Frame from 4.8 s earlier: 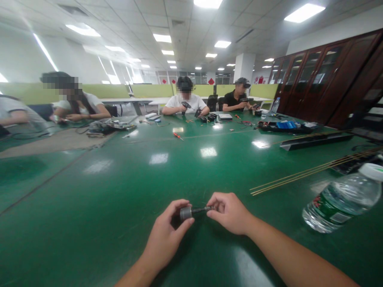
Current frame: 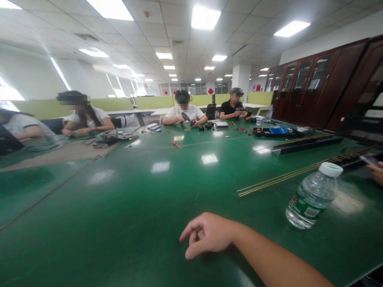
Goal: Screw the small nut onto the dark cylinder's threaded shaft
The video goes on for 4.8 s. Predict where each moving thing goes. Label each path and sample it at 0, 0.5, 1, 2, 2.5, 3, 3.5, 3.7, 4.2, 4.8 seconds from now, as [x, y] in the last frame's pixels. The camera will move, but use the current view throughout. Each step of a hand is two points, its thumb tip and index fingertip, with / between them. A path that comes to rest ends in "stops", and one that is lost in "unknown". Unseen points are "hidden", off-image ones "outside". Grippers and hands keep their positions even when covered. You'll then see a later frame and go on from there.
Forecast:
right hand: [186, 264]/[180, 245] [194, 214]/[190, 206] [208, 218]/[198, 203] [197, 223]/[192, 218] [197, 221]/[193, 220] [197, 220]/[194, 219] [198, 222]/[195, 219] stops

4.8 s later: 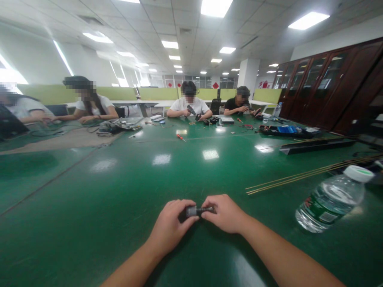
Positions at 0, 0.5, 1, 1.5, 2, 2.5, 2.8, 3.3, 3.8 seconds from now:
right hand: [204, 215]/[203, 214] [204, 215]/[203, 213] [204, 214]/[202, 213] [205, 211]/[203, 211] [206, 210]/[204, 210] [207, 209]/[205, 209] [208, 209]/[206, 209] [210, 207]/[208, 208] [211, 206]/[209, 207]

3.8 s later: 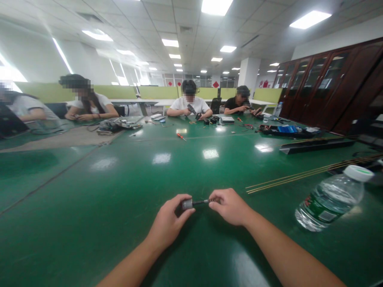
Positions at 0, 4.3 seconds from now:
right hand: [211, 205]/[209, 206] [204, 219]/[204, 209]

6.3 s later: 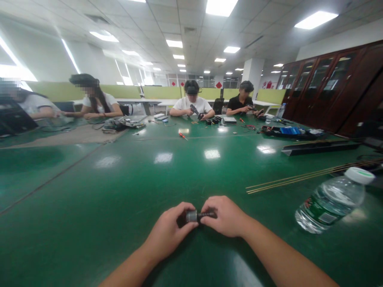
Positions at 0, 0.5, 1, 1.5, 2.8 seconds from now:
dark cylinder with threaded shaft: [193, 216] [192, 215] [191, 214] [190, 213] [186, 210]
left hand: [195, 223]/[195, 215] [193, 221]/[194, 213] [192, 220]/[193, 212] [192, 220]/[193, 211] [187, 215]/[188, 206]
right hand: [202, 221]/[203, 217] [203, 220]/[203, 216] [203, 218]/[203, 214] [204, 216]/[204, 213] [206, 212]/[206, 210]

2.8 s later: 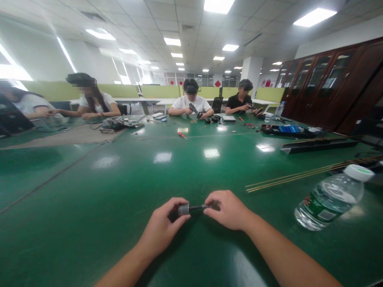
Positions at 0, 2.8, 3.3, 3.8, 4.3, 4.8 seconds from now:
dark cylinder with threaded shaft: hidden hidden hidden [131, 236] [194, 216] [190, 213]
right hand: [206, 211]/[205, 209] [208, 262]/[193, 242] [206, 259]/[192, 236] [207, 259]/[193, 234] [200, 221]/[199, 221] [202, 216]/[199, 215]

